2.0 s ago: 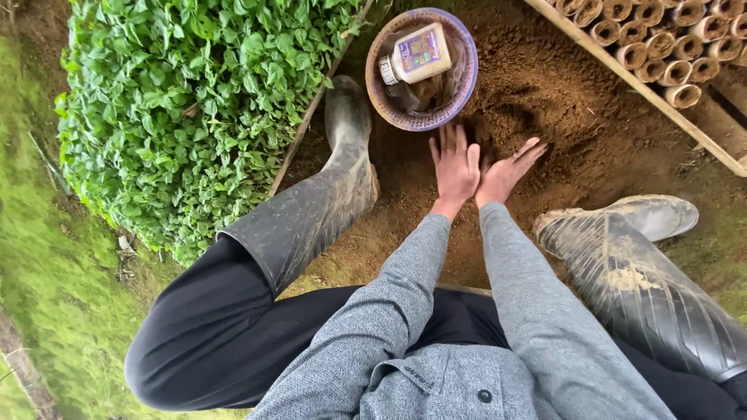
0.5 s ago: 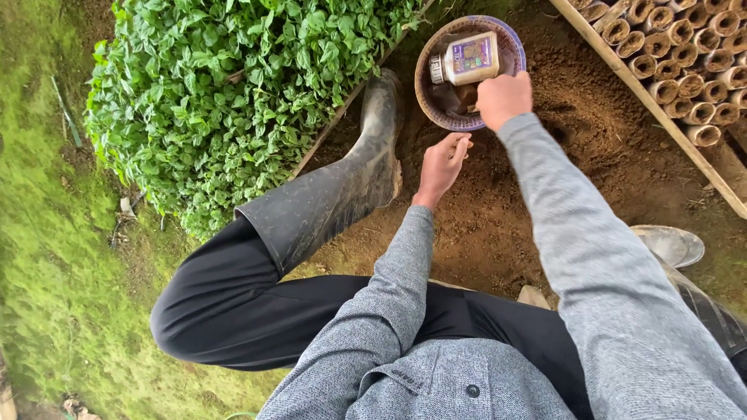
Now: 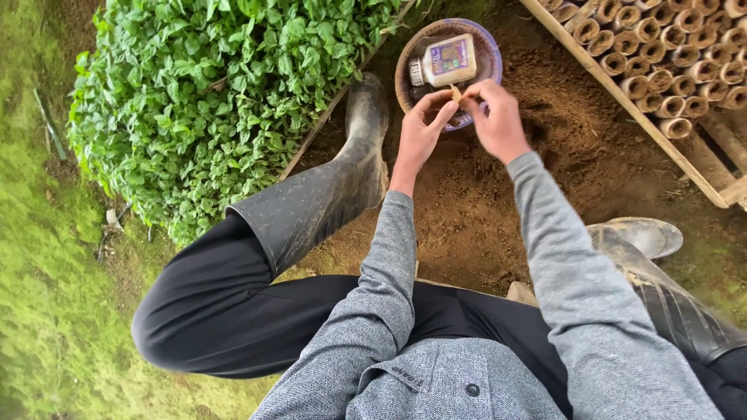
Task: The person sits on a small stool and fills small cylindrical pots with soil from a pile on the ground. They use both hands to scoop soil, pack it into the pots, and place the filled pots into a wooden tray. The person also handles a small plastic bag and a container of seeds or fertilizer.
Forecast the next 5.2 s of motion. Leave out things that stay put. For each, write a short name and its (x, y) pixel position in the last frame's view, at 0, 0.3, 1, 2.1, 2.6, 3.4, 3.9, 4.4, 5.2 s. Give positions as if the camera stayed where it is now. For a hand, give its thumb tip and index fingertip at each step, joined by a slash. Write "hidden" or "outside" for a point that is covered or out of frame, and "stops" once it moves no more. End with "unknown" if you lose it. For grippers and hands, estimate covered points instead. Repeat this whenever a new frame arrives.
small brown cylindrical pot sleeve: (456, 94) (477, 101) (567, 126) (585, 157) (575, 151) (573, 133) (574, 120) (560, 97) (521, 143)
left hand: (452, 106)/(449, 93) (469, 109)/(470, 95) (550, 126)/(548, 125) (589, 154)/(608, 132) (579, 147)/(584, 112) (568, 123)/(567, 91) (566, 119)/(570, 79) (563, 93)/(554, 46) (474, 158)/(488, 152)
right hand: (460, 97)/(462, 98) (482, 110)/(481, 110) (575, 145)/(595, 132) (586, 175)/(611, 155) (584, 171)/(593, 156) (589, 139)/(580, 133) (577, 129)/(571, 128) (568, 142)/(590, 134) (498, 124)/(521, 119)

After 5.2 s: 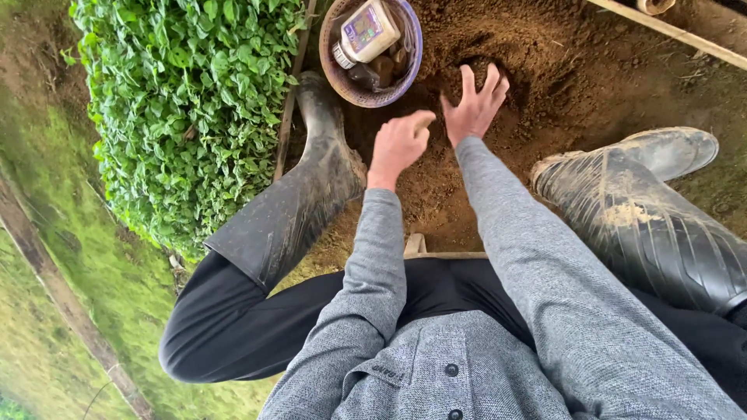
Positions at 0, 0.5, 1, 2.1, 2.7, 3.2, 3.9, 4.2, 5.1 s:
small brown cylindrical pot sleeve: (461, 96) (459, 121) (453, 123) (447, 118) (449, 122) (449, 124) (449, 118) stops
left hand: (421, 128)/(434, 116) (468, 131)/(469, 139) (468, 135)/(472, 124) (462, 129)/(469, 128) (458, 135)/(463, 139) (458, 138)/(462, 141) (456, 131)/(463, 141) (451, 137)/(464, 141) (454, 143)/(462, 143)
right hand: (441, 80)/(464, 65) (473, 116)/(461, 102) (478, 124)/(459, 113) (462, 124)/(447, 101) (504, 132)/(497, 85) (485, 118)/(470, 92) (488, 119)/(454, 84) (485, 124)/(464, 93) (501, 130)/(493, 89)

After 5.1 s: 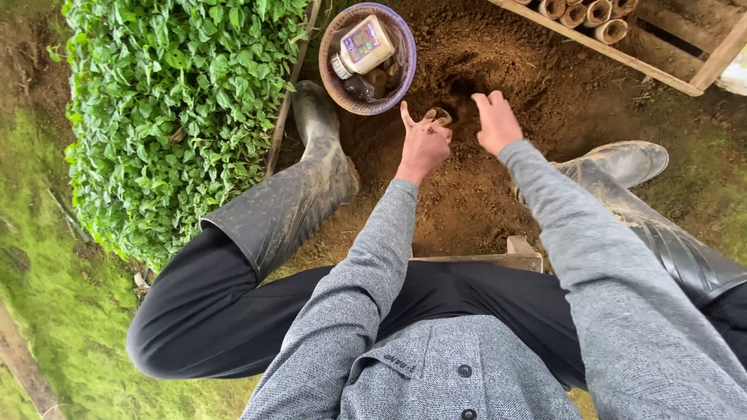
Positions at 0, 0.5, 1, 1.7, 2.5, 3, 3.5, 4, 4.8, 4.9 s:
small brown cylindrical pot sleeve: (439, 117) (438, 120) (440, 121) (441, 119) (434, 123) (431, 118) (434, 113) (413, 122) (439, 115) (441, 114)
left hand: (439, 142)/(446, 143) (442, 136)/(449, 134) (440, 145)/(448, 147) (441, 141)/(446, 137) (443, 139)/(448, 130) (411, 109)/(436, 110) (420, 94)/(439, 100) (400, 110)/(417, 115) (432, 102)/(443, 107) (430, 101)/(442, 107)
right hand: (481, 134)/(475, 96) (464, 124)/(433, 101) (465, 128)/(453, 105) (459, 120)/(439, 96) (451, 121)/(435, 105) (439, 123)/(434, 108) (450, 123)/(436, 105) (443, 123)/(442, 98) (438, 121)/(440, 97) (450, 122)/(452, 99)

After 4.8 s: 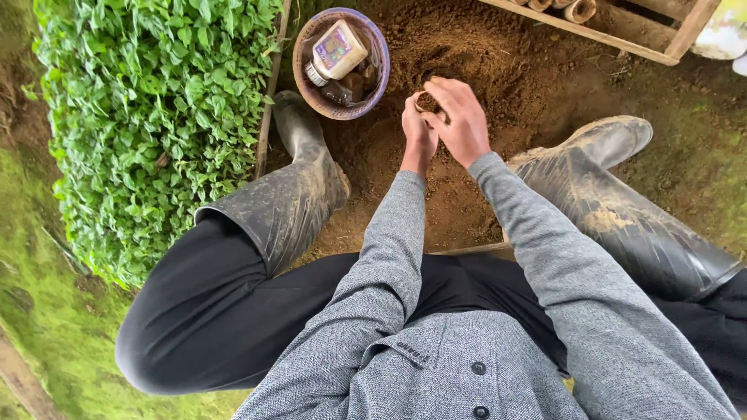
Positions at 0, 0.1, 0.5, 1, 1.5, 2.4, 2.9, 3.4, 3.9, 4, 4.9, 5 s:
small brown cylindrical pot sleeve: (427, 104) (429, 102) (429, 101) (434, 100) (434, 96) (425, 102) (420, 110) (423, 105) (421, 102) (421, 102) (413, 110) (416, 107)
left hand: (419, 92)/(430, 96) (417, 92)/(430, 97) (424, 90)/(435, 95) (435, 88)/(436, 101) (435, 82)/(439, 93) (417, 85)/(431, 94) (411, 93)/(424, 99) (411, 89)/(424, 91) (410, 95)/(425, 95) (408, 94)/(423, 96) (405, 93)/(413, 98) (404, 91)/(414, 95)
right hand: (426, 109)/(424, 84) (437, 108)/(436, 84) (442, 109)/(434, 97) (444, 100)/(445, 100) (440, 102)/(442, 99) (452, 92)/(448, 72) (448, 99)/(442, 99) (421, 112)/(425, 81) (422, 115)/(416, 99) (420, 119)/(415, 96) (415, 109)/(411, 91) (411, 112)/(416, 85)

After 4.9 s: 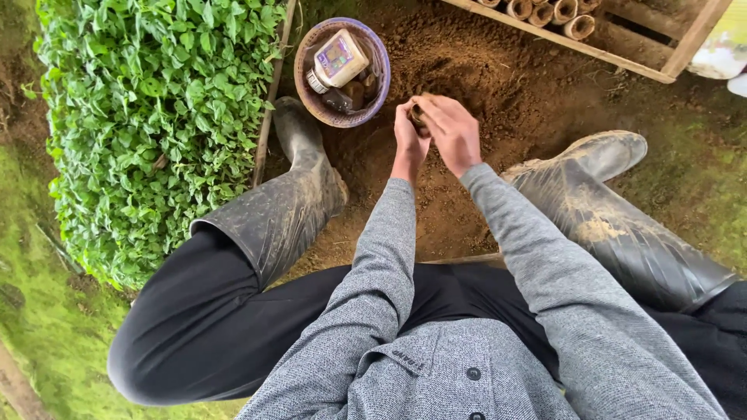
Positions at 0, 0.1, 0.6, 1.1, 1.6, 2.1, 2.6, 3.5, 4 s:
small brown cylindrical pot sleeve: (419, 117) (422, 113) (425, 110) (425, 111) (420, 114) (422, 116) (421, 114) (436, 119) (650, 10)
left hand: (410, 99)/(419, 104) (410, 98)/(420, 101) (412, 101)/(432, 101) (412, 101)/(430, 100) (404, 98)/(422, 101) (412, 103)/(428, 105) (411, 102)/(429, 103) (394, 91)/(447, 95) (417, 122)/(410, 113)
right hand: (421, 116)/(418, 99) (417, 119)/(423, 93) (422, 125)/(414, 102) (424, 125)/(416, 104) (431, 126)/(442, 88) (421, 129)/(420, 104) (421, 126)/(416, 102) (434, 132)/(430, 114) (639, 17)/outside

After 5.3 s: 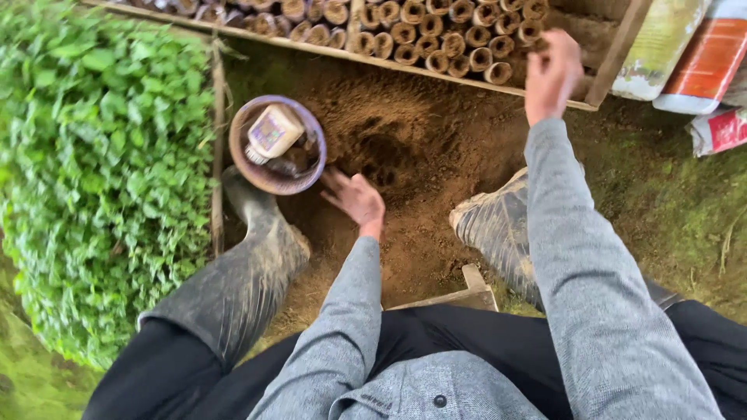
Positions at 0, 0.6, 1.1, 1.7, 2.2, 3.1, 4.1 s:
small clear plastic bag: hidden hidden hidden (303, 136) (296, 139) (354, 147) (368, 137)
left hand: (354, 174)/(327, 164) (334, 185)/(332, 177) (285, 189)/(281, 181) (268, 179)/(264, 170) (279, 165)/(283, 154) (347, 141)/(351, 130) (363, 141)/(366, 143)
right hand: (532, 53)/(540, 32) (314, 153)/(306, 145) (325, 124)/(329, 123) (306, 128)/(297, 120) (308, 146)/(297, 129) (365, 141)/(363, 139) (386, 127)/(381, 123)

